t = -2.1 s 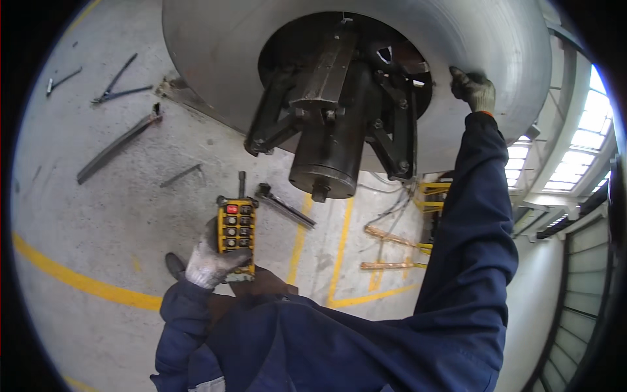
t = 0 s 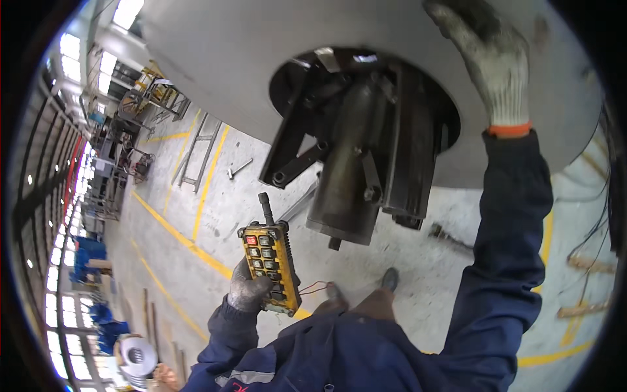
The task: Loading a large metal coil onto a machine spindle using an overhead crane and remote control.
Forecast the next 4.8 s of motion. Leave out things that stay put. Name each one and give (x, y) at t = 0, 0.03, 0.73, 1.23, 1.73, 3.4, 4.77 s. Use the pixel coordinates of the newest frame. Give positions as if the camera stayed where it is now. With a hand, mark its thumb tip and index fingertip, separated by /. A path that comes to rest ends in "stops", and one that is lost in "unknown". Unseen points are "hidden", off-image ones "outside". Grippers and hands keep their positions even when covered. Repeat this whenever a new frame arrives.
yellow crane remote control: (269, 267) (265, 265) (184, 234) (185, 197) (196, 149) (214, 153) (205, 168)
large steel coil: (364, 83) (363, 82) (334, 40) (348, 47) (342, 54) (346, 66) (337, 59)
left hand: (271, 284)/(280, 249) (263, 283)/(274, 248) (178, 236)/(185, 222) (182, 199)/(188, 187) (192, 149)/(201, 140) (210, 153)/(220, 145) (202, 168)/(211, 159)
right hand: (426, 3)/(439, 8) outside unknown

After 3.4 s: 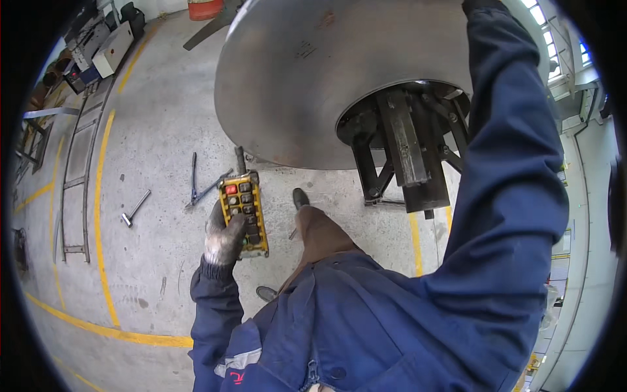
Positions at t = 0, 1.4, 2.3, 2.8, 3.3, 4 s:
yellow crane remote control: (243, 214) (242, 246) (246, 259) (315, 259) (408, 235) (427, 234)
large steel coil: (377, 83) (377, 76) (383, 69) (387, 64) (402, 73) (402, 73)
left hand: (243, 217)/(241, 196) (241, 249)/(238, 226) (244, 258)/(239, 239) (315, 262)/(308, 240) (416, 233)/(401, 217) (437, 235)/(424, 224)

